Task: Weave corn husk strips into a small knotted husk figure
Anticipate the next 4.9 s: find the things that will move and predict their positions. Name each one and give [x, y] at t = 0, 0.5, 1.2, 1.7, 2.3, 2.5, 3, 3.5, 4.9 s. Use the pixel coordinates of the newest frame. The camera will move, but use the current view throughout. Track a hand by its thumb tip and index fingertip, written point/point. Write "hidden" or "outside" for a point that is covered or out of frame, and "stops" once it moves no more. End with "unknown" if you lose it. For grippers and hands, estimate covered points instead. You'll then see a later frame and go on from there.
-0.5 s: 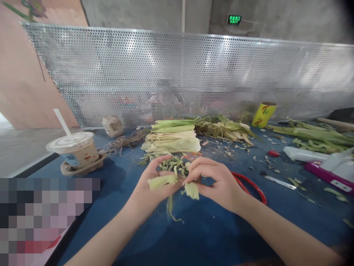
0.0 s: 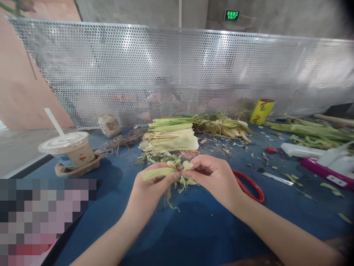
left hand: [181, 174]/[177, 174] [180, 169]/[174, 169] [179, 170]/[181, 167] [185, 179]/[181, 172] [178, 169]/[177, 170] [180, 170]/[177, 170] [179, 168]/[180, 174] [179, 171]/[180, 170] [179, 173]/[178, 173]
right hand: [184, 173]/[189, 175] [185, 173]/[187, 176] [186, 168]/[189, 173] [187, 171]/[189, 175] [183, 177]/[183, 172] [187, 173]/[187, 175] [190, 172]/[185, 175] [185, 175]/[181, 177] [185, 176]/[184, 178]

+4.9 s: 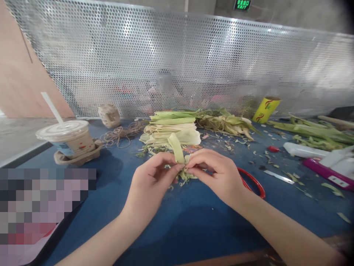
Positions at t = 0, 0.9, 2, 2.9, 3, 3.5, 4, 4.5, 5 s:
knotted corn husk figure: [183, 163] [191, 164] [186, 166] [185, 164] [184, 165] [187, 165] [190, 164] stops
left hand: [182, 166]/[182, 166] [187, 166]/[186, 163] [183, 170]/[187, 176] [184, 166]/[190, 170] [185, 166]/[190, 169] [186, 169]/[189, 172] [186, 169]/[190, 171] [190, 173]/[192, 168] [182, 171]/[179, 161]
right hand: [189, 169]/[187, 171] [189, 173]/[195, 170] [196, 170]/[182, 167] [193, 175]/[187, 175] [192, 177]/[187, 179] [194, 173]/[197, 177] [189, 173]/[188, 162] [194, 171]/[192, 169] [195, 172]/[195, 170]

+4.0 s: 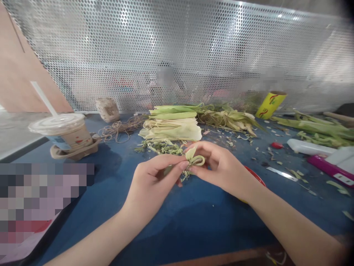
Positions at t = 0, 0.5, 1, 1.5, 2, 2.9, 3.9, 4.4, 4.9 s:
left hand: [186, 165]/[190, 168] [190, 169]/[192, 164] [181, 167]/[179, 157] [181, 172]/[189, 176] [185, 168]/[200, 167] [181, 165]/[190, 171] [187, 164]/[185, 169] [186, 163]/[180, 169] [189, 164]/[184, 170]
right hand: [189, 169]/[188, 158] [194, 167]/[192, 165] [195, 168]/[195, 167] [192, 171]/[197, 170] [194, 179]/[197, 176] [190, 174]/[193, 175] [191, 169]/[198, 172] [193, 168]/[192, 170] [194, 168]/[197, 169]

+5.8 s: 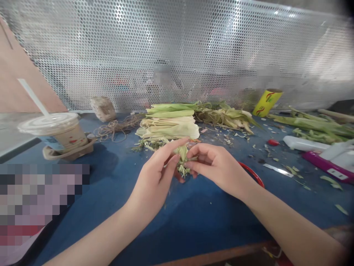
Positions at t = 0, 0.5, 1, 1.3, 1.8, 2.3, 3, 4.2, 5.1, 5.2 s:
left hand: [179, 157]/[185, 138] [180, 155]/[187, 146] [181, 158]/[185, 142] [184, 161]/[183, 141] [187, 163]/[176, 138] [185, 156]/[173, 140] [185, 157]/[173, 139] [179, 153]/[166, 144] stops
right hand: [184, 166]/[188, 163] [185, 166]/[190, 158] [186, 160]/[185, 154] [188, 161]/[186, 155] [191, 161]/[187, 161] [190, 156]/[187, 157] [192, 162]/[194, 163] [186, 163]/[181, 159] [184, 165]/[177, 148] [186, 161]/[180, 156]

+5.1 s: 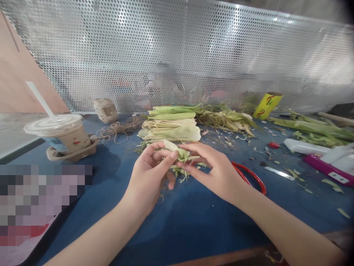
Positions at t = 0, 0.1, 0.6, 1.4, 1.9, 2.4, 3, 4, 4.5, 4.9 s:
left hand: [180, 152]/[169, 146] [181, 153]/[169, 147] [179, 154]/[167, 148] [184, 156]/[171, 149] [188, 161]/[175, 153] [181, 155]/[169, 152] [178, 161]/[181, 155] [183, 158]/[171, 153] [175, 154]/[159, 157] [175, 159]/[163, 165]
right hand: [187, 167]/[180, 150] [189, 163]/[183, 158] [194, 162]/[180, 148] [191, 160]/[182, 155] [189, 164]/[185, 166] [185, 169]/[186, 173] [184, 166]/[182, 168] [186, 166]/[183, 160] [189, 172]/[182, 151] [196, 157]/[183, 159]

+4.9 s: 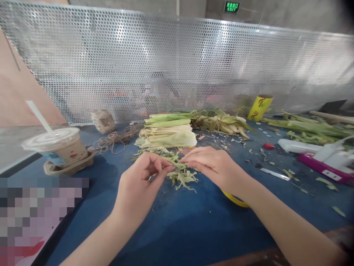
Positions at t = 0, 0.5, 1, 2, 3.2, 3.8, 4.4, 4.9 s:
knotted corn husk figure: [179, 168] [184, 166] [184, 165] [177, 166] [181, 167] [180, 171] [178, 178] [175, 176]
left hand: [170, 167]/[158, 174] [174, 176]/[167, 185] [174, 170]/[174, 169] [171, 163]/[167, 163] [186, 178]/[184, 170] [180, 176]/[182, 181] [184, 186]/[167, 160] [190, 191]/[168, 157]
right hand: [190, 165]/[178, 167] [184, 166]/[188, 171] [184, 163]/[190, 168] [189, 173]/[185, 169] [189, 159]/[196, 166] [189, 166]/[201, 173] [177, 193]/[181, 183] [177, 183]/[180, 182]

